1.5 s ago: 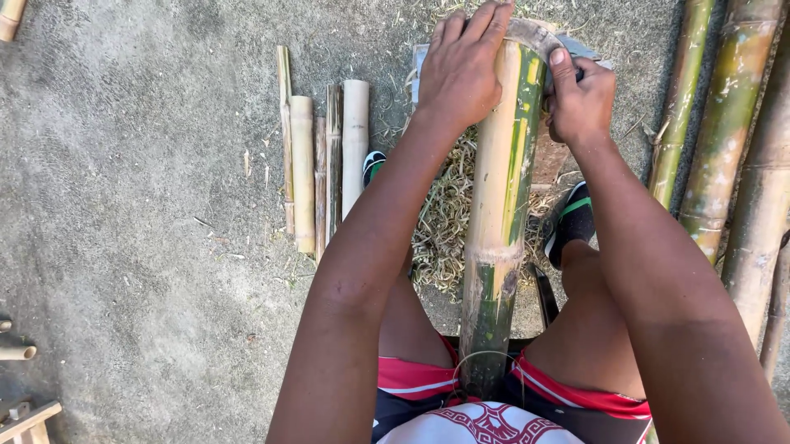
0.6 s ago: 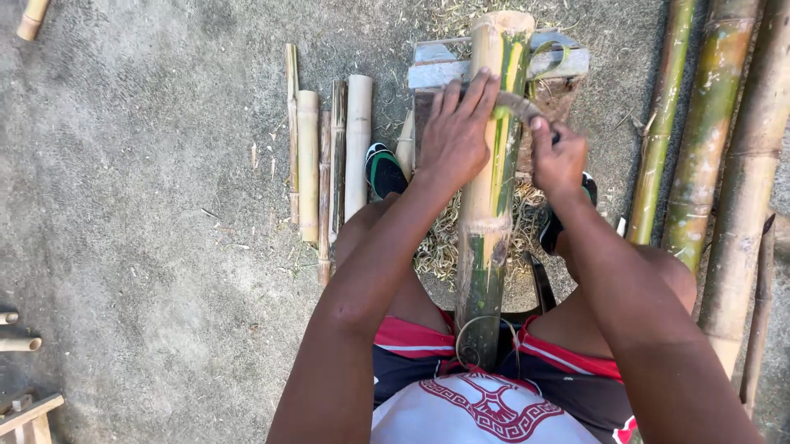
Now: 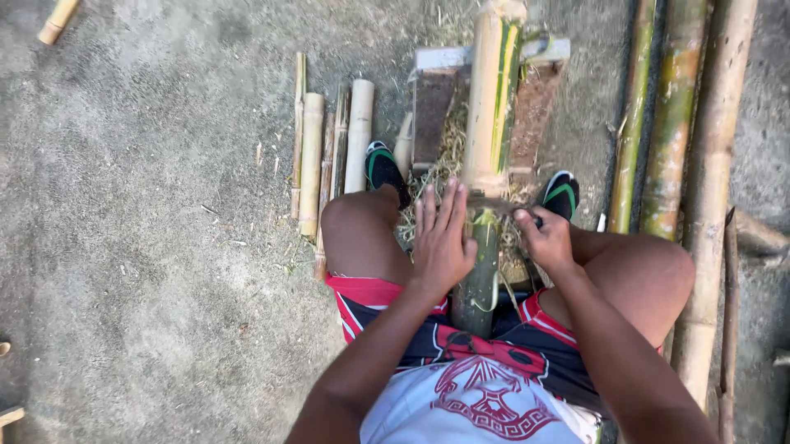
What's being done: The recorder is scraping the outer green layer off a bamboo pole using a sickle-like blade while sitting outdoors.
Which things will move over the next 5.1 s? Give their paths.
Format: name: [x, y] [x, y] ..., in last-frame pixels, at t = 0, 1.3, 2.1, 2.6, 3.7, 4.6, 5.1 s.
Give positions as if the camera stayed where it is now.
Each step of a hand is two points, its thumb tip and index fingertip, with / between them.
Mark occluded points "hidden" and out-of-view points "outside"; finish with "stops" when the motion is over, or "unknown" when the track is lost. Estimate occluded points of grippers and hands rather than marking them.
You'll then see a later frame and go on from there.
curved sickle knife with black handle: [504, 206] [490, 65] [490, 11] [490, 10] [501, 19] [510, 11] [505, 50]
left hand: [466, 238]/[459, 185] [456, 98]/[440, 70] [457, 23]/outside [458, 46]/outside [470, 45]/outside [471, 31]/outside [474, 82]/[470, 27]
right hand: [514, 213]/[522, 228] [516, 80]/[517, 110] [503, 13]/[521, 41] [503, 15]/[522, 25] [515, 24]/[523, 54] [524, 15]/[534, 42] [525, 58]/[523, 82]

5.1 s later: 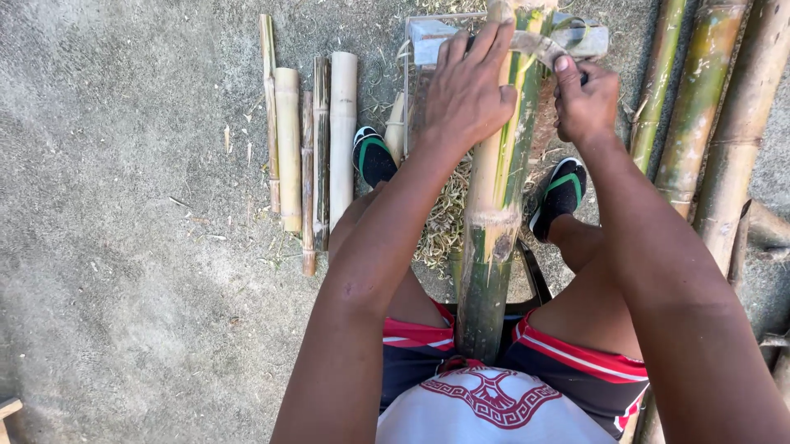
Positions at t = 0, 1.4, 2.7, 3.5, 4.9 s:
curved sickle knife with black handle: [541, 47] [536, 4] [511, 202] outside [509, 225]
left hand: [502, 89]/[501, 18] [493, 35]/outside [468, 233]/[463, 184] [489, 31]/outside [464, 253]/[457, 220]
right hand: [563, 57]/[556, 84] [559, 17]/[569, 50] [532, 205]/[545, 211] [560, 8]/[566, 46] [528, 230]/[549, 229]

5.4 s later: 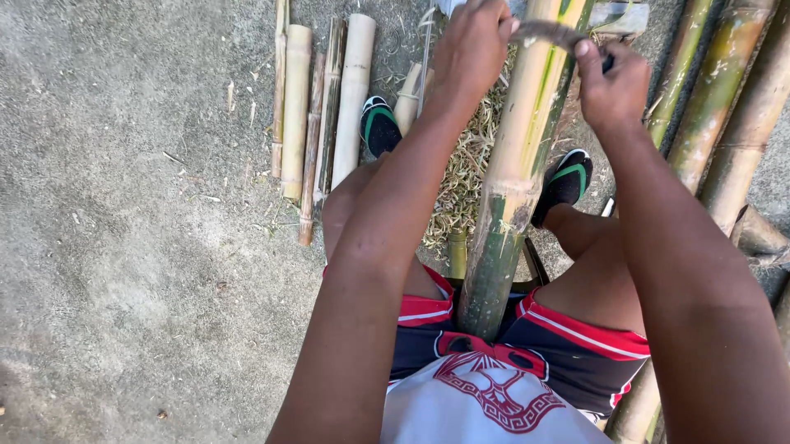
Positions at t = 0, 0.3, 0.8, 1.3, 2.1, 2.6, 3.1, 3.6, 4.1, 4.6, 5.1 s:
curved sickle knife with black handle: [559, 35] [561, 36] [531, 164] [555, 70] [564, 43] [558, 4] outside [553, 91] [565, 18] [531, 154] [569, 6]
left hand: [513, 22]/[503, 20] [512, 30]/[502, 26] [488, 157]/[478, 158] [500, 65]/[496, 71] [506, 30]/[504, 31] outside outside [514, 86]/[501, 84] [522, 8]/[506, 10] [493, 148]/[480, 151] unknown
right hand: [577, 44]/[588, 76] [579, 50]/[588, 72] [549, 174]/[564, 186] [571, 80]/[584, 113] [580, 44]/[595, 71] [576, 12]/[586, 52] outside/[589, 30] [571, 101]/[579, 134] [582, 30]/[592, 61] [553, 164]/[566, 169] [593, 19]/[606, 44]

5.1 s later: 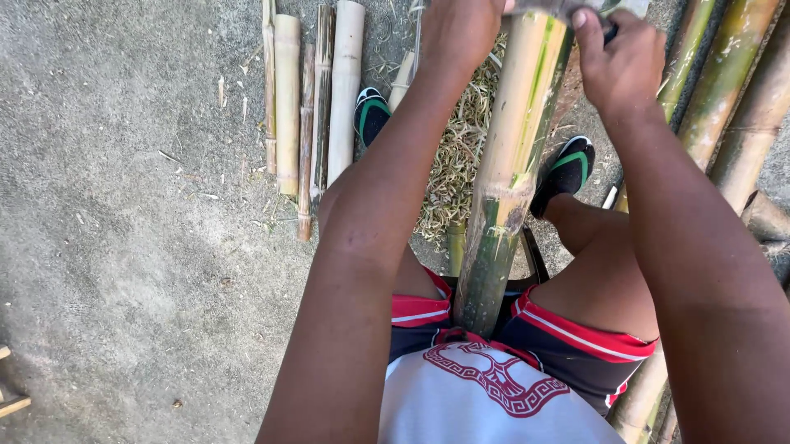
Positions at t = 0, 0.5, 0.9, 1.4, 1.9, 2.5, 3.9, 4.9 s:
curved sickle knife with black handle: [558, 6] [527, 162] [505, 258] [518, 145] [515, 218] [512, 161] [552, 247] [535, 218]
right hand: [582, 21]/[597, 45] [543, 173]/[563, 183] [522, 265]/[537, 269] [536, 158]/[555, 169] [529, 231]/[541, 236] [530, 171]/[556, 185] [546, 285]/[551, 281] [551, 256]/[567, 253]

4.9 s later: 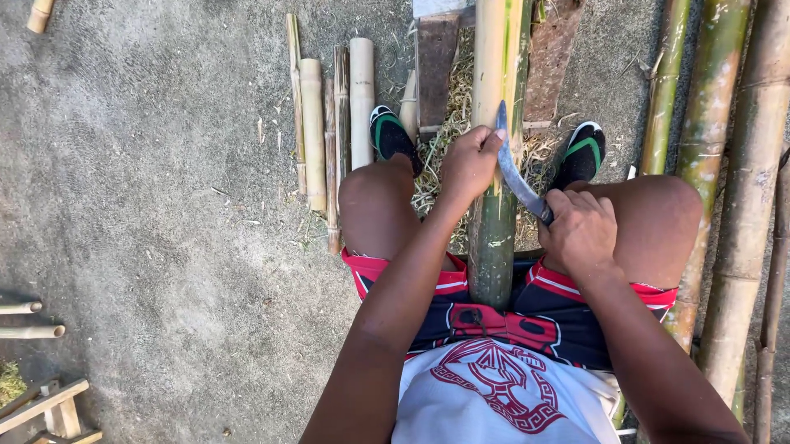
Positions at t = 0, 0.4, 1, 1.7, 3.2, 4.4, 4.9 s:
curved sickle knife with black handle: [516, 181] [517, 183] [518, 175] [522, 165] [521, 127] [523, 102] [522, 90]
left hand: [503, 131]/[497, 147] [502, 133]/[496, 152] [502, 124]/[495, 146] [504, 113]/[497, 141] [499, 82]/[495, 109] [502, 52]/[495, 86] [500, 40]/[493, 70]
right hand: [540, 217]/[553, 211] [543, 215]/[554, 209] [545, 209]/[555, 202] [548, 202]/[559, 191] [551, 168]/[561, 156] [557, 136]/[568, 127] [558, 126]/[566, 121]

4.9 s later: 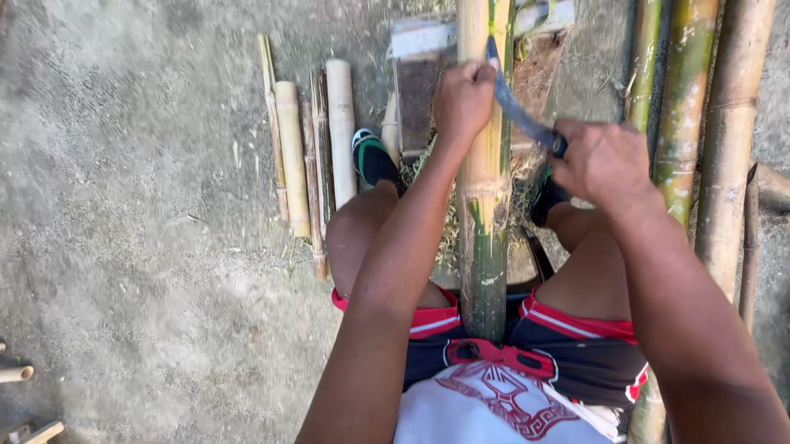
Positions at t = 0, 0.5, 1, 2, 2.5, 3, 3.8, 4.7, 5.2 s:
curved sickle knife with black handle: [517, 116] [519, 111] [521, 101] [520, 80] [530, 118] [527, 109] [523, 101] [525, 93] [521, 87]
left hand: [493, 65]/[486, 93] [500, 59]/[491, 91] [499, 50]/[491, 86] [497, 28]/[487, 63] [512, 69]/[502, 88] [509, 62]/[500, 89] [507, 52]/[499, 88] [502, 44]/[495, 80] [502, 40]/[498, 76]
right hand: [555, 153]/[563, 148] [557, 149]/[566, 144] [556, 140]/[566, 131] [560, 116]/[569, 113] [557, 153]/[570, 151] [570, 149]/[581, 145] [565, 145]/[574, 140] [560, 133]/[570, 128] [560, 126]/[569, 121]

